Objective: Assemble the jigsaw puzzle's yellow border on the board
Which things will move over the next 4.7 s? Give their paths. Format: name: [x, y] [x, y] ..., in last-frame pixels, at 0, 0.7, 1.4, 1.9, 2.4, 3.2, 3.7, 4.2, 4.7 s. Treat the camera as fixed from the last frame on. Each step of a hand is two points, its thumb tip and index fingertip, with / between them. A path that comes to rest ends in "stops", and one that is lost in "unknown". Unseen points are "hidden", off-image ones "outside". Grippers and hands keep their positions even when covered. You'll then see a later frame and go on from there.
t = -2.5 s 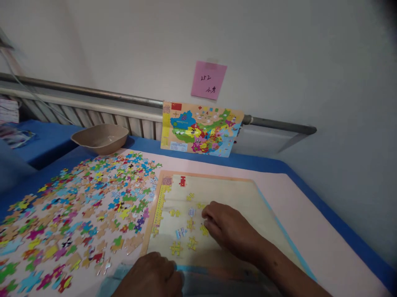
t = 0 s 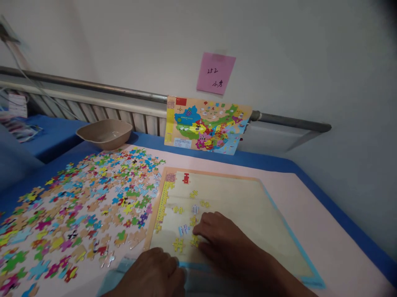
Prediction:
left hand: [184, 271]/[174, 285] [182, 271]/[173, 286] [181, 273]/[174, 286] [179, 266]/[174, 276] [181, 266]/[173, 275] unknown
right hand: [207, 242]/[199, 241] [206, 246]/[203, 245] [203, 247]/[203, 246] [210, 246]/[205, 245] [202, 223]/[198, 221] [210, 198]/[208, 185] [210, 196]/[208, 183] [195, 196]/[195, 202] [181, 206]/[183, 211]

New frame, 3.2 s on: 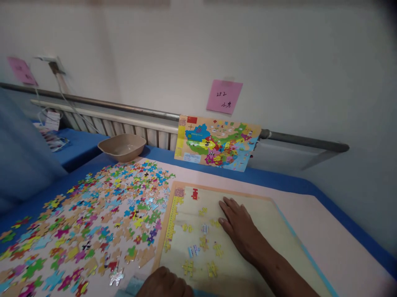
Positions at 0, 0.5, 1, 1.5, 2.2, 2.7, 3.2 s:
right hand: [220, 217]/[218, 203] [221, 215]/[218, 201] [206, 214]/[206, 221] [191, 224]/[193, 230] [212, 205]/[212, 214] [205, 213]/[205, 221] [194, 225]/[197, 229]

